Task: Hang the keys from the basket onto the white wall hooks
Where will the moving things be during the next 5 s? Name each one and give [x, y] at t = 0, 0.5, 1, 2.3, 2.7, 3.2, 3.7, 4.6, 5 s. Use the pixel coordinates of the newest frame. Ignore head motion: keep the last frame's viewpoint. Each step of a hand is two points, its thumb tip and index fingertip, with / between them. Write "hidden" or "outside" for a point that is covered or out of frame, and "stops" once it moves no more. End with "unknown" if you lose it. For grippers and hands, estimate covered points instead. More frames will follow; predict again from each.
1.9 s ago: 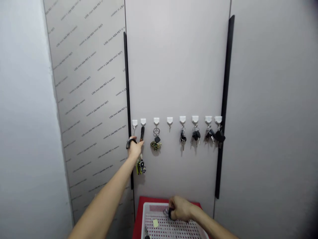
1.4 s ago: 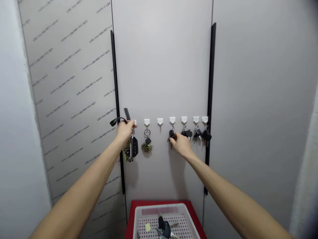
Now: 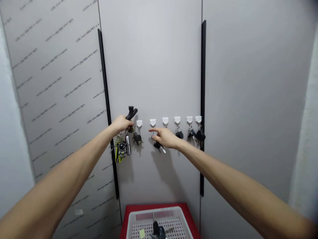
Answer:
lanyard keychain with neon yellow tag: [120, 149] [124, 178] [153, 230] [151, 227] [151, 227] [151, 227] [151, 227] [151, 227] [148, 227]
car key fob with leather strap: [128, 141] [134, 174] [159, 238] outside stops
bunch of brass keys on large ring: [136, 137] [142, 162] [173, 231] stops
small bunch of black-headed keys: [158, 145] [160, 166] hidden hidden hidden hidden hidden hidden hidden
black-headed keys on ring: [191, 134] [191, 134] [191, 134] [168, 176] [154, 212] hidden hidden hidden hidden
bunch of large black-headed keys: [200, 135] [200, 135] [200, 135] [198, 142] [205, 126] [171, 218] hidden hidden hidden
left hand: [135, 125]/[132, 127] [143, 151]/[141, 151] [166, 215]/[167, 197] [169, 180]/[169, 177] [152, 218]/[154, 208] [145, 228]/[149, 220] [145, 207]/[146, 208] [149, 189]/[148, 204] outside/[137, 228]
right hand: [153, 137]/[148, 131] [154, 159]/[154, 164] [179, 175]/[174, 171] [196, 136]/[198, 136] [205, 121]/[206, 124] [171, 216]/[171, 220] [165, 199]/[167, 219] [150, 196]/[157, 209] [155, 230]/[150, 216]

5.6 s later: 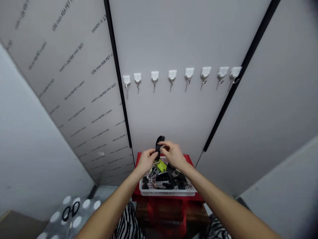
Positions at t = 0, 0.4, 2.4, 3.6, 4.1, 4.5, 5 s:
lanyard keychain with neon yellow tag: [161, 161] [156, 160] [127, 125] [132, 127] stops
car key fob with leather strap: [162, 177] [162, 177] [162, 177] [161, 161] [174, 147] [168, 161] [155, 169]
left hand: [158, 153]/[161, 155] [163, 140]/[165, 141] unknown
right hand: [162, 148]/[157, 145] [163, 126]/[160, 124] [130, 111]/[133, 114] [168, 166]/[168, 167] [192, 155]/[189, 154] [183, 170]/[180, 164] [164, 143]/[161, 142]

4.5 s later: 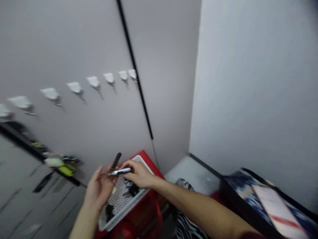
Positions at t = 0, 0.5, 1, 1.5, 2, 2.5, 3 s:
car key fob with leather strap: [121, 171] [99, 195] [51, 152] [72, 146] [67, 149] stops
left hand: [105, 166]/[111, 165] [94, 166]/[94, 161] [14, 125]/[9, 123] [26, 138]/[25, 131] [124, 198]/[124, 187] [116, 193]/[119, 192] [120, 195]/[123, 192]
right hand: [123, 175]/[119, 171] [90, 164]/[88, 164] [11, 116]/[22, 114] [36, 124]/[41, 123] [128, 188]/[127, 182] [128, 170]/[128, 172] [132, 182]/[130, 178]

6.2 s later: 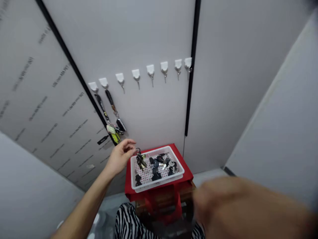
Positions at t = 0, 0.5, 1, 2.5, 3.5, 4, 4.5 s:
bunch of brass keys on large ring: [141, 159] [134, 141] [128, 101] stops
black keys on metal clip: hidden hidden hidden [154, 164] [148, 138] [144, 105] [144, 102]
left hand: [136, 150]/[135, 145] [124, 123]/[124, 119] [116, 85]/[118, 83] [148, 161]/[149, 159] [143, 132]/[145, 135] [136, 89]/[139, 91] [142, 111]/[144, 108]

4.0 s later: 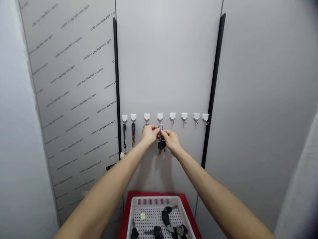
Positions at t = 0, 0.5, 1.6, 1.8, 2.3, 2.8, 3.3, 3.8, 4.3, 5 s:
small bunch of black-headed keys: hidden hidden hidden hidden hidden hidden [160, 212] [177, 157] [173, 130] [172, 132]
left hand: [160, 129]/[161, 131] [160, 149]/[162, 146] [151, 225]/[157, 223] [152, 209]/[154, 207] [153, 205]/[153, 201] [152, 201]/[153, 197] [158, 204]/[158, 198] [174, 158]/[178, 154] [172, 134]/[174, 128] [158, 232]/[163, 220]
right hand: [161, 131]/[158, 135] [166, 139]/[164, 138] [173, 223]/[171, 221] [176, 211]/[173, 213] [175, 228]/[175, 231] [175, 229]/[173, 230] [163, 209]/[158, 207] [180, 150]/[180, 153] [177, 124]/[175, 126] [176, 235]/[175, 232]

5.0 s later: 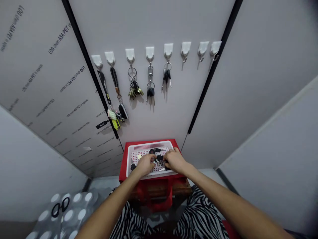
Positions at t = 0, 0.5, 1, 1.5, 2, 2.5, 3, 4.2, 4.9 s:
black-headed keys with round fob: hidden hidden [170, 164] [165, 148] [180, 87] [180, 76] stops
black-headed keys on ring: [154, 151] [154, 151] [154, 151] [154, 151] [154, 151] [154, 151] [150, 153] [163, 138] [189, 120]
left hand: [153, 165]/[157, 157] [155, 158]/[157, 155] [150, 158]/[155, 154] [159, 151]/[161, 145] [180, 89]/[182, 82] [169, 98]/[172, 88] [149, 159]/[149, 155] [158, 138]/[159, 139] [184, 118]/[182, 114]
right hand: [166, 165]/[166, 163] [163, 158]/[162, 156] [169, 158]/[167, 156] [168, 144]/[167, 145] [189, 73]/[191, 75] [191, 70]/[189, 69] [158, 156]/[152, 154] [167, 136]/[166, 137] [186, 113]/[184, 115]

